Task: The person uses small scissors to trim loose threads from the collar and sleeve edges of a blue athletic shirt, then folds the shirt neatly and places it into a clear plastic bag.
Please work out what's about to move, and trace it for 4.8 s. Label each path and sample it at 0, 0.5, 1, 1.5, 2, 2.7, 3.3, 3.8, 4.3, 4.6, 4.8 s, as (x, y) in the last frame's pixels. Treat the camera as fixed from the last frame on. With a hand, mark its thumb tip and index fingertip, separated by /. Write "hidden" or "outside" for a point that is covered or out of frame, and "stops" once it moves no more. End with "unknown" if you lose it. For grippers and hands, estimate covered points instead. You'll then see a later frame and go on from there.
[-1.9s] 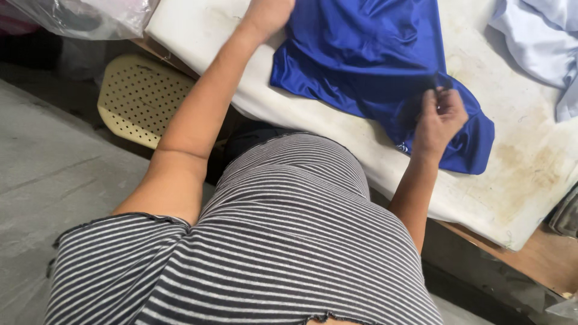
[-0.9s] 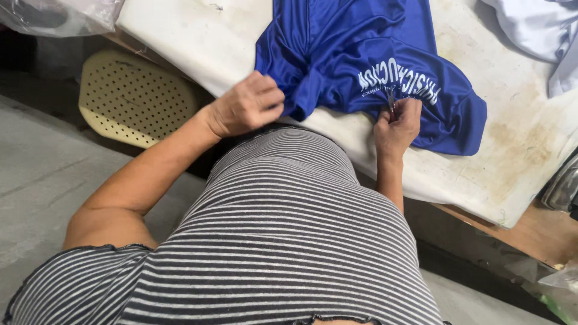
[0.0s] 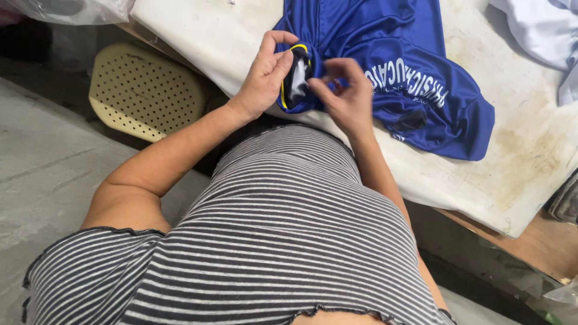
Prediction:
blue athletic shirt: (384, 59) (381, 60) (383, 47) (356, 53) (373, 56) (377, 62) (378, 58) (377, 59) (377, 58) (393, 75) (394, 75)
small thread scissors: (385, 87) (368, 61) (376, 74) (390, 38) (382, 49) (371, 62) (370, 80) (364, 71) (359, 72) (364, 71) (367, 53)
left hand: (292, 54)/(295, 43) (291, 38)/(300, 42) (317, 42)/(325, 51) (321, 39)/(317, 56) (322, 30)/(325, 53) (335, 65)/(338, 53) (340, 64)/(343, 59) (340, 62)/(344, 56) (340, 64)/(343, 58) (331, 37)/(344, 28) (312, 62)/(297, 51)
right hand: (319, 80)/(329, 69) (347, 65)/(348, 66) (349, 61)/(356, 51) (369, 39)/(367, 45) (534, 102)/(516, 99) (348, 67)/(342, 63) (363, 62)/(355, 82) (366, 61)/(356, 82) (362, 61)/(354, 82) (351, 58)/(348, 58) (353, 53)/(349, 62)

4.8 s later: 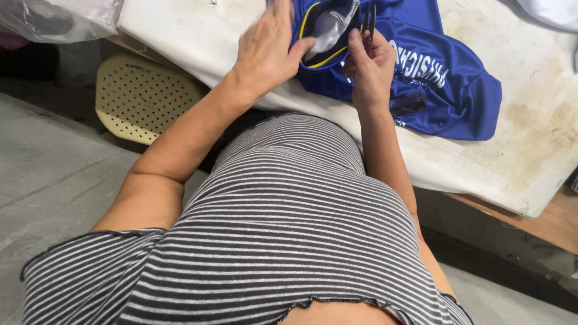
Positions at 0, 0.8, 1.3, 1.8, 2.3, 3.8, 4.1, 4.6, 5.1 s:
blue athletic shirt: (397, 50) (391, 47) (394, 48) (346, 51) (316, 41) (296, 32) (290, 28) (291, 27) (293, 34)
small thread scissors: (368, 29) (383, 59) (377, 56) (492, 122) hidden (404, 88) (411, 78) (390, 83) (383, 86)
left hand: (312, 45)/(296, 35) (298, 40)/(309, 21) (282, 24)/(320, 28) outside (353, 71)/(354, 71) (363, 58)/(374, 53) (366, 74)/(374, 57) (356, 54)/(367, 49) (363, 60)/(372, 55)
right hand: (353, 31)/(350, 40) (369, 65)/(358, 69) (371, 59)/(367, 67) (479, 115)/(489, 113) (369, 111)/(377, 104) (373, 78)/(380, 70) (384, 74)/(385, 68) (391, 78)/(392, 95) (382, 81)/(389, 100)

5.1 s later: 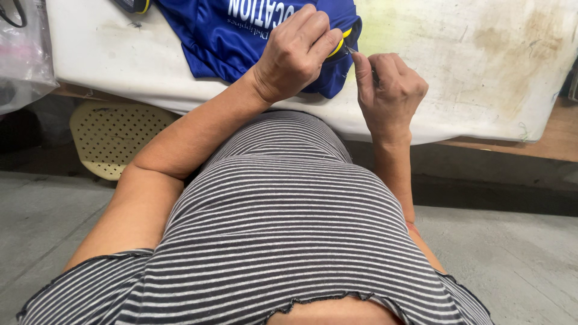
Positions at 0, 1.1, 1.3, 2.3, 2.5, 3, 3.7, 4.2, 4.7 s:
blue athletic shirt: (253, 36) (242, 24) (243, 27) outside outside outside outside outside outside
small thread scissors: (358, 56) (370, 33) (359, 36) (345, 30) outside outside (377, 15) (382, 11) (389, 9)
left hand: (329, 38)/(336, 30) (334, 39)/(330, 25) (323, 38)/(325, 25) (303, 27)/(310, 9) (282, 11)/outside outside outside outside (308, 1)/outside
right hand: (355, 52)/(368, 68) (359, 22)/(364, 16) (353, 36)/(362, 34) (349, 16)/(351, 18) outside outside (368, 4)/(367, 12) outside (383, 1)/outside

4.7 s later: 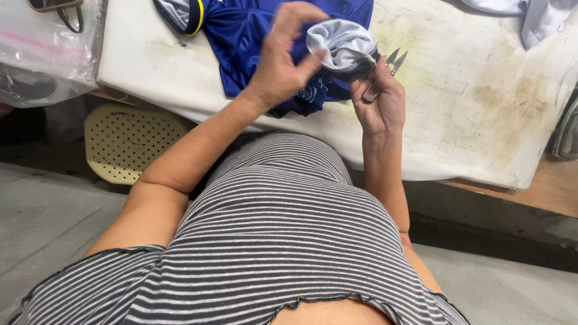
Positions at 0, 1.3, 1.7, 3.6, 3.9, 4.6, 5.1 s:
blue athletic shirt: (294, 41) (294, 49) (277, 47) hidden hidden (281, 24) (287, 36)
small thread scissors: (390, 69) (389, 73) (371, 78) hidden (474, 92) stops
left hand: (324, 51)/(317, 21) (288, 43)/(272, 24) (347, 64)/(352, 60) unknown
right hand: (386, 60)/(376, 56) (385, 65)/(372, 60) (367, 78)/(355, 76) unknown

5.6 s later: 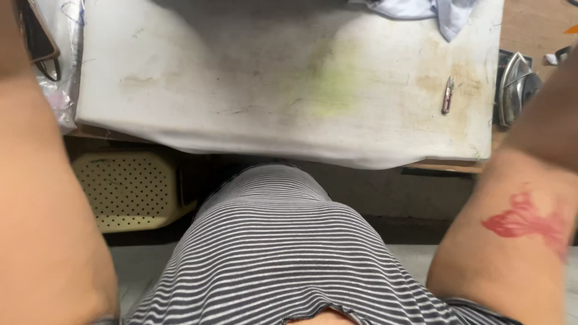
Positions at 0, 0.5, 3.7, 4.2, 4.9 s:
blue athletic shirt: (288, 58) (320, 47) (269, 97) (273, 100) (267, 93)

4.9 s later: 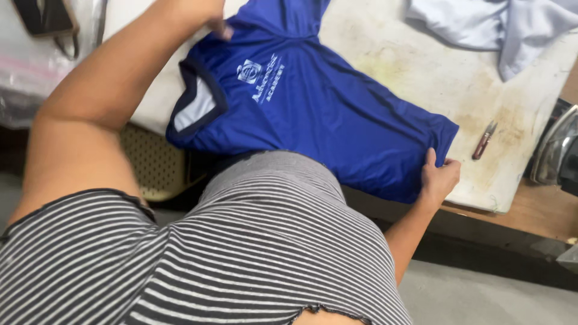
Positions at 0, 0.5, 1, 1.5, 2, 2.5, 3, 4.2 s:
blue athletic shirt: (312, 108) (357, 99) (531, 118) (321, 92) (347, 70) (336, 67) (335, 61) (328, 64)
left hand: (229, 45)/(216, 32) (198, 84)/(187, 72) (208, 73)/(201, 60) (188, 87)/(180, 79) (188, 70)/(180, 70) (179, 71)/(172, 69) (182, 67)/(173, 66) (168, 78)/(153, 74)

